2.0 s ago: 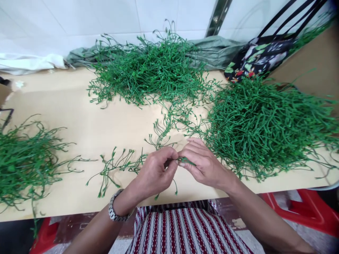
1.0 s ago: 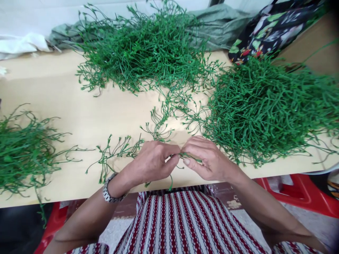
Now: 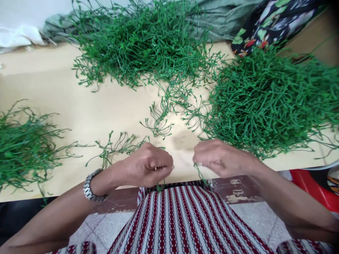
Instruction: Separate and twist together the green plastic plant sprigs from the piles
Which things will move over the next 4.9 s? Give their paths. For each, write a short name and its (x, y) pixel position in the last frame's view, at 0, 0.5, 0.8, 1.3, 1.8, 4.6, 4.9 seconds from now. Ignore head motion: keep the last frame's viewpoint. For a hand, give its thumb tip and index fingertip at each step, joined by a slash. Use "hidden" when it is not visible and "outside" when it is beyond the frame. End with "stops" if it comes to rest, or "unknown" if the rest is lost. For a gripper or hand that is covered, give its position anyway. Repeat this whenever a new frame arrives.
small green plastic sprig bunch: (198, 168) (185, 148) (187, 142) (177, 139) (181, 151) hidden hidden
long branched green plastic sprig: (114, 150) (114, 150) (114, 150) (114, 150) (114, 150) (143, 134) (148, 137)
left hand: (172, 169)/(162, 181) (177, 146)/(180, 148) (170, 140)/(176, 141) (173, 139)/(176, 140) (171, 151)/(178, 155) (164, 116)/(161, 117) (165, 120)/(163, 121)
right hand: (197, 162)/(205, 171) (188, 146)/(186, 150) (191, 138)/(189, 143) (176, 142)/(170, 133) (187, 149)/(188, 155) unknown

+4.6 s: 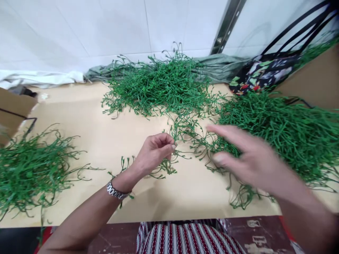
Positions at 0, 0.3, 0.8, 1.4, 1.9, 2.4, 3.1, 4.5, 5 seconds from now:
long branched green plastic sprig: (159, 164) (162, 166) (167, 173) (166, 170) (167, 169) (172, 163) (181, 160) (183, 187) (169, 171)
left hand: (178, 148)/(175, 149) (179, 151)/(178, 152) (180, 153)/(174, 152) (179, 147)/(175, 149) (171, 165)/(172, 166) (175, 160)/(176, 162) (176, 159)/(179, 165) unknown

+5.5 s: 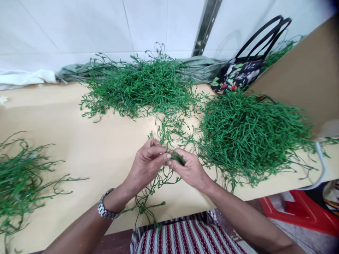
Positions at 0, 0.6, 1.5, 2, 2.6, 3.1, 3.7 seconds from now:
long branched green plastic sprig: (159, 173) (164, 171) (153, 191) (150, 187) (155, 194) (149, 181) (152, 179)
left hand: (171, 155)/(172, 156) (170, 153)/(169, 160) (161, 179)/(162, 183) (162, 174)/(158, 176) (161, 183)/(166, 188) (162, 171)/(153, 173) (166, 160)/(159, 165)
right hand: (167, 160)/(170, 161) (177, 158)/(174, 158) (168, 179)/(173, 183) (166, 179)/(166, 177) (176, 180)/(178, 187) (182, 167)/(182, 169) (169, 164)/(172, 158)

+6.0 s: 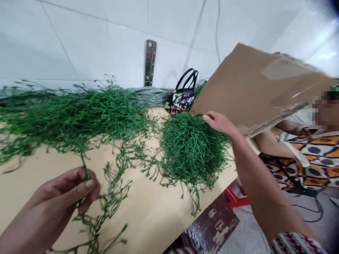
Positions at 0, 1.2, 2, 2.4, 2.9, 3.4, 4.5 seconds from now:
long branched green plastic sprig: hidden (108, 229) (99, 225) (107, 218) (106, 214) (108, 216) (110, 219)
right hand: (205, 117)/(205, 118) (117, 200)/(116, 202) (118, 226)/(101, 227) (119, 212)/(112, 213) (117, 210)/(114, 215) (115, 213)/(117, 214) (112, 218)/(109, 218)

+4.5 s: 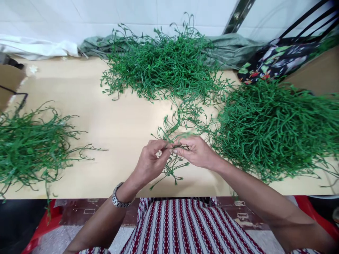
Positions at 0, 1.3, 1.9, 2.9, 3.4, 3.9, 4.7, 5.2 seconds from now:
long branched green plastic sprig: (172, 150) (168, 149) (169, 148) (169, 163) (165, 146) (175, 148) (173, 144) (168, 146)
left hand: (170, 150)/(172, 154) (174, 148)/(172, 152) (175, 146)/(172, 148) (170, 162)/(165, 168) (167, 138)/(164, 139) (179, 145)/(176, 144) (176, 148)/(172, 150) (173, 143)/(168, 142)
right hand: (173, 150)/(170, 150) (178, 152)/(176, 135) (174, 154)/(172, 150) (200, 144)/(196, 151) (177, 149)/(177, 148) (178, 154)/(179, 155) (172, 153)/(172, 152) (173, 153)/(173, 156)

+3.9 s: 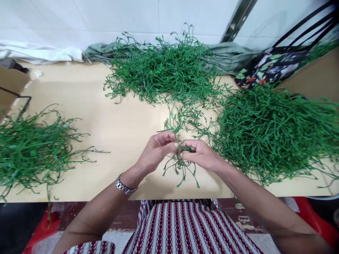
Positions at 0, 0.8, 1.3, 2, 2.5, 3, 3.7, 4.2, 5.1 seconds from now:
long branched green plastic sprig: (177, 150) (175, 145) (171, 147) (167, 139) (164, 132) (158, 133) (168, 138) (166, 128) (180, 147)
left hand: (181, 147)/(178, 146) (178, 150)/(175, 151) (176, 144)/(170, 143) unknown
right hand: (180, 155)/(181, 157) (175, 154)/(174, 153) (176, 155)/(176, 157) (256, 130)/(246, 134) (291, 100)/(297, 91) (207, 139)/(199, 137) (193, 136)/(190, 141) (233, 147)/(231, 133) (187, 147)/(185, 148)

